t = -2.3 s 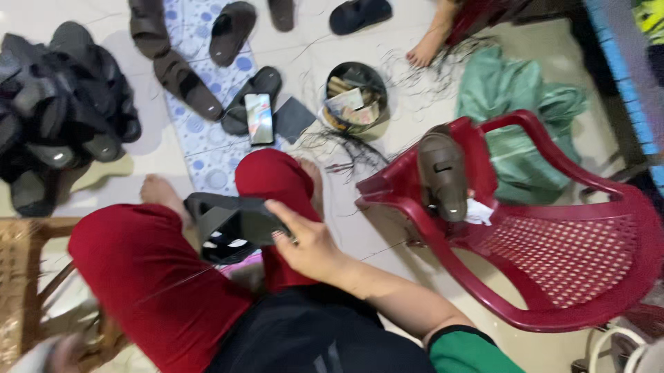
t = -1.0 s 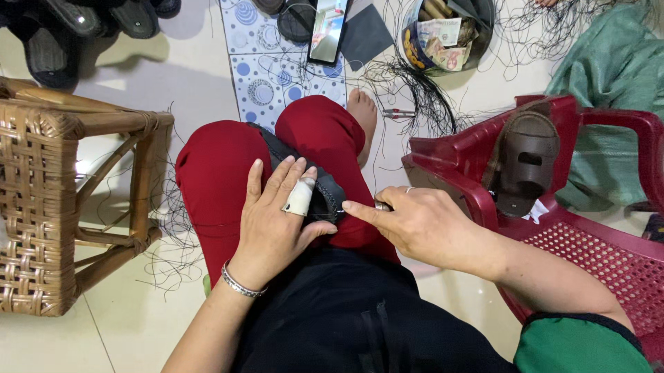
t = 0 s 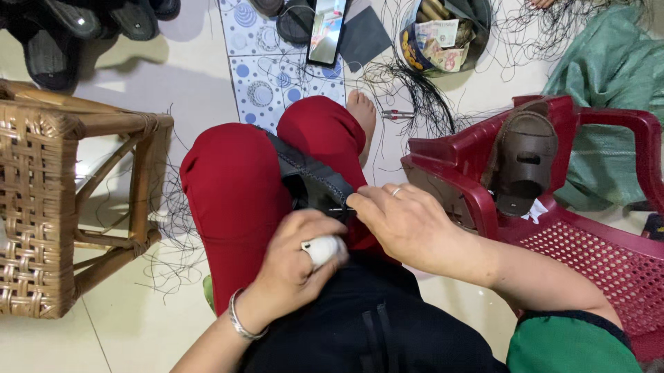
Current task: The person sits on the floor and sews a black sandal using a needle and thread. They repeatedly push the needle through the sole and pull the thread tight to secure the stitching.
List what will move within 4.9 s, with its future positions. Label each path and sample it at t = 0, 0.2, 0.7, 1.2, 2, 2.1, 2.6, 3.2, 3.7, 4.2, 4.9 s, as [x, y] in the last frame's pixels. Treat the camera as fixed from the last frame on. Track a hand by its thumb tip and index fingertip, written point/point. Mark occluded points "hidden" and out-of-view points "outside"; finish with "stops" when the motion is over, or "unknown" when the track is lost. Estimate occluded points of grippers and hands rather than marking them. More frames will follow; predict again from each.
wooden-handled sewing awl: [353, 210] [352, 212] [424, 215] [399, 234] [388, 227] [401, 222] [377, 236] [386, 205] [377, 199] [347, 208] [436, 208]
black sewing thread: [330, 216] [329, 212] [380, 216] [353, 226] [268, 216] [268, 217] [253, 230] [288, 222] [228, 223] [247, 226] [379, 207]
left hand: [339, 253]/[334, 251] [334, 228]/[336, 217] [317, 211]/[318, 182] [281, 219]/[272, 194] [147, 239]/[184, 227] [96, 221]/[135, 212] [344, 239]/[333, 223] [259, 216]/[235, 190] [353, 219]/[322, 178] [336, 253]/[332, 246] [311, 211]/[308, 191]
right hand: [362, 214]/[351, 197] [360, 214]/[351, 199] [407, 218]/[392, 196] [376, 237]/[362, 244] [364, 227]/[357, 199] [370, 222]/[363, 222] [366, 236]/[363, 244] [386, 218]/[358, 204] [391, 217]/[359, 199] [360, 210]/[349, 196] [437, 210]/[415, 187]

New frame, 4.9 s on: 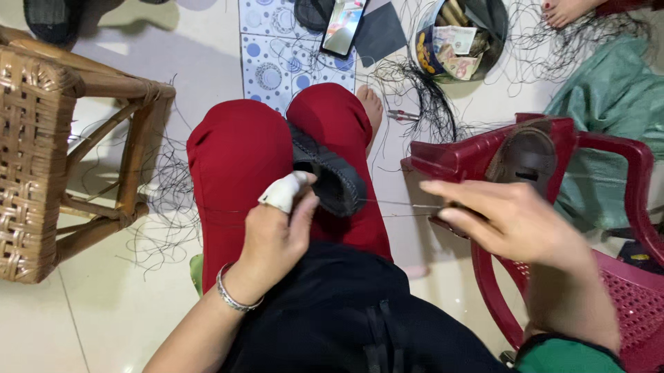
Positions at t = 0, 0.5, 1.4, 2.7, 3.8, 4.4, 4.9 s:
wooden-handled sewing awl: [444, 210] [405, 232] [410, 214] [393, 192] [361, 199] [356, 198] [390, 200]
black sewing thread: [389, 203] [337, 222] [261, 196] [225, 202] [256, 212] [243, 216] [252, 218]
left hand: [317, 199]/[316, 179] [316, 211]/[320, 229] [78, 173]/[112, 167] [359, 219]/[330, 168] [93, 191]/[129, 198] [346, 228]/[335, 224] [343, 218]/[340, 180]
right hand: [445, 212]/[425, 188] [376, 237]/[355, 234] [382, 210]/[372, 220] [399, 205]/[365, 190] [370, 206]/[371, 194] [381, 202]/[368, 194] [419, 210]/[370, 195]

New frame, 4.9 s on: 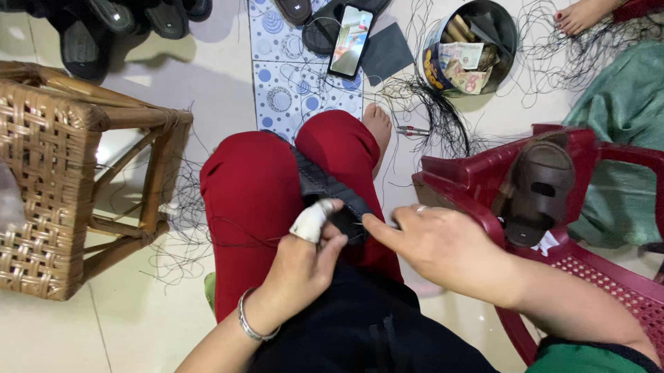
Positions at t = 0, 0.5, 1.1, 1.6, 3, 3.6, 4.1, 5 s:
black sandal: [326, 193] [322, 196] [322, 196] [322, 196] [311, 193] [318, 179] [315, 177] [308, 164]
wooden-handled sewing awl: [388, 223] [424, 233] [398, 261] [608, 139] [335, 187] [377, 214] [392, 244] [354, 238]
black sewing thread: [254, 241] [278, 236] [329, 242] [398, 210] [247, 238] [298, 252] [236, 243] [236, 243]
left hand: [341, 241]/[338, 204] [38, 240]/[58, 294] [308, 264]/[311, 230] [308, 296]/[293, 306] [111, 235]/[92, 241] [265, 262]/[263, 249] [338, 260]/[315, 207] [354, 251]/[331, 197]
right hand: [418, 233]/[367, 218] [399, 239]/[391, 237] [372, 263]/[349, 251] [584, 116]/[598, 103] [320, 205]/[319, 174] [358, 208]/[356, 185] [392, 254]/[367, 240] [374, 246]/[364, 236]

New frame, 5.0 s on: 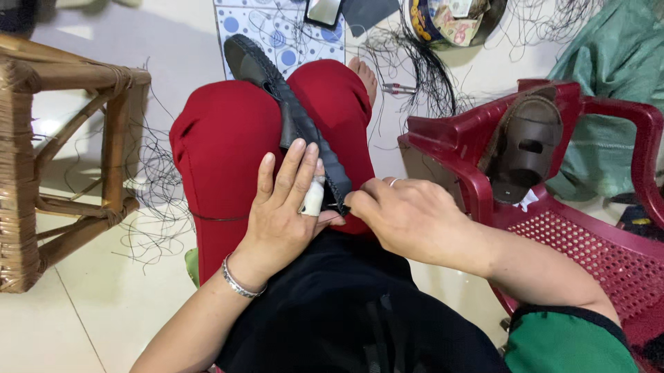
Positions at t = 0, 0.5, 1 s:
black sandal: [294, 122] [303, 132] [303, 134]
wooden-handled sewing awl: [348, 205] [355, 207] [441, 208]
black sewing thread: [221, 218] [226, 225] [386, 209]
left hand: [349, 219]/[321, 161] [336, 229]/[338, 223] [319, 201]/[325, 171]
right hand: [369, 213]/[358, 202] [363, 214]/[357, 199] [425, 219]/[408, 193]

